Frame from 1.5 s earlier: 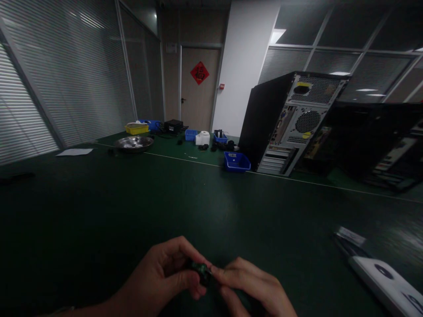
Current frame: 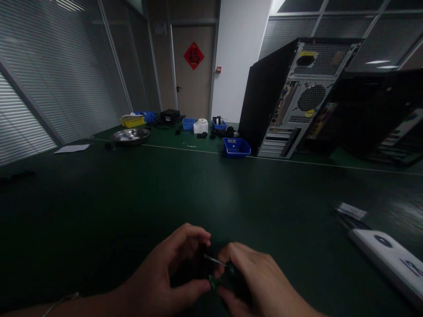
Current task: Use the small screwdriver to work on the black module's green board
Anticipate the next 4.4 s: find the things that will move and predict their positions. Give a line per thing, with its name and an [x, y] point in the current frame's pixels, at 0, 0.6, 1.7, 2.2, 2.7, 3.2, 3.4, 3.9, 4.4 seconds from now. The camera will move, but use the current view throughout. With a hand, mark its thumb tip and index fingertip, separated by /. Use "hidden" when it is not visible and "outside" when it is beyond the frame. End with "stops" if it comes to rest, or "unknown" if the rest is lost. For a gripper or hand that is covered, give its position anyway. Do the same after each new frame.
small green-handled screwdriver: [230, 269] [227, 277] [222, 296] [249, 256] [241, 262] [242, 267] [240, 266] [239, 274] [247, 275]
small black module: [201, 262] [203, 247] [201, 249] [206, 257] [204, 258] [205, 263] [205, 263] [209, 266] [206, 267]
tiny green circuit board: [212, 283] [212, 283] hidden [218, 260] [210, 259] [210, 263] [210, 264] [213, 266] [209, 268]
left hand: [208, 286]/[211, 246] [207, 264]/[211, 231] [208, 270]/[212, 240] [212, 282]/[217, 242] [216, 285]/[221, 251] [218, 290]/[220, 255] [218, 292]/[219, 257] [215, 264]/[221, 255] [213, 265]/[219, 258]
right hand: [233, 294]/[217, 279] [230, 297]/[218, 288] [219, 290]/[216, 306] [225, 269]/[236, 269] [215, 269]/[231, 274] [216, 270]/[232, 277] [217, 271]/[231, 279] [216, 277]/[230, 288] [224, 275]/[236, 289]

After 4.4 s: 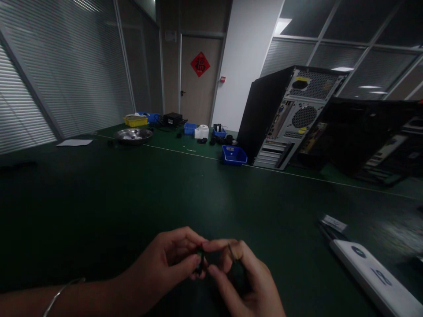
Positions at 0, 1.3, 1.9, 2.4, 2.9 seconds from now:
small green-handled screwdriver: [236, 269] [234, 268] [228, 257] [219, 252] [221, 258]
small black module: [200, 261] [201, 263] [198, 257] [194, 241] [192, 241]
tiny green circuit board: [203, 261] [205, 264] [202, 258] [197, 241] [196, 241]
left hand: [207, 259]/[212, 253] [203, 267]/[204, 258] [199, 263]/[207, 256] [196, 246]/[201, 243] [199, 245]/[203, 240]
right hand: [215, 269]/[225, 279] [216, 269]/[223, 277] [222, 263]/[216, 246] [220, 260]/[206, 248] [219, 264]/[202, 248]

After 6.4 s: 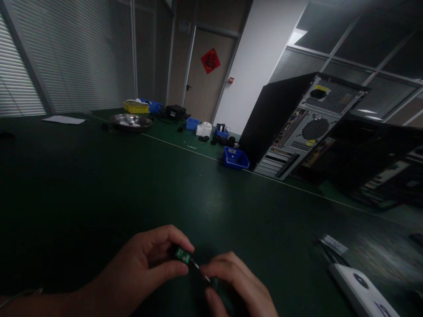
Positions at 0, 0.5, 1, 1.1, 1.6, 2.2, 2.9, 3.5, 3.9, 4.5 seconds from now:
small green-handled screwdriver: hidden hidden [214, 286] [214, 285] [223, 272] [222, 271] [218, 276] [218, 276] [232, 271] [238, 269]
small black module: [180, 254] [181, 261] [182, 261] [181, 260] [182, 280] [179, 281] [180, 292] hidden hidden hidden
tiny green circuit board: [183, 255] [185, 263] [185, 263] [185, 262] [187, 270] [202, 274] [200, 281] [202, 273] [206, 269] [210, 271]
left hand: [189, 269]/[192, 256] [189, 275]/[193, 266] [190, 280]/[194, 266] [190, 277]/[192, 265] [189, 272]/[201, 276] [193, 300]/[199, 263] [182, 315]/[200, 286] [180, 307]/[204, 291] [180, 300]/[209, 282] [184, 308]/[209, 271]

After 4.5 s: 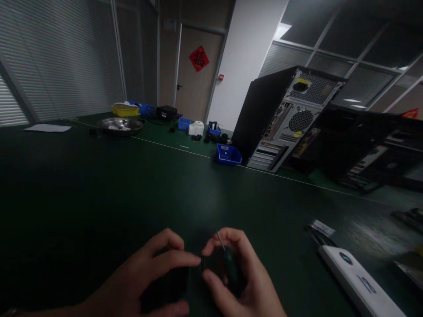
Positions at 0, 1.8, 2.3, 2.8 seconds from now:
small green-handled screwdriver: [229, 260] hidden [203, 305] [212, 284]
small black module: hidden [181, 288] [182, 266] [168, 215]
tiny green circuit board: [202, 264] [187, 294] hidden hidden
left hand: [178, 301]/[200, 264] outside/[195, 285] [184, 264]/[192, 251] [169, 211]/[175, 203]

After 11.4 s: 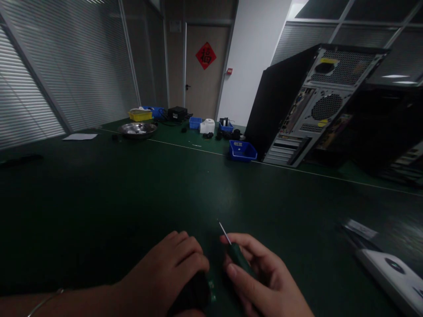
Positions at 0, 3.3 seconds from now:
left hand: outside/[213, 283] [191, 261]/[191, 273]

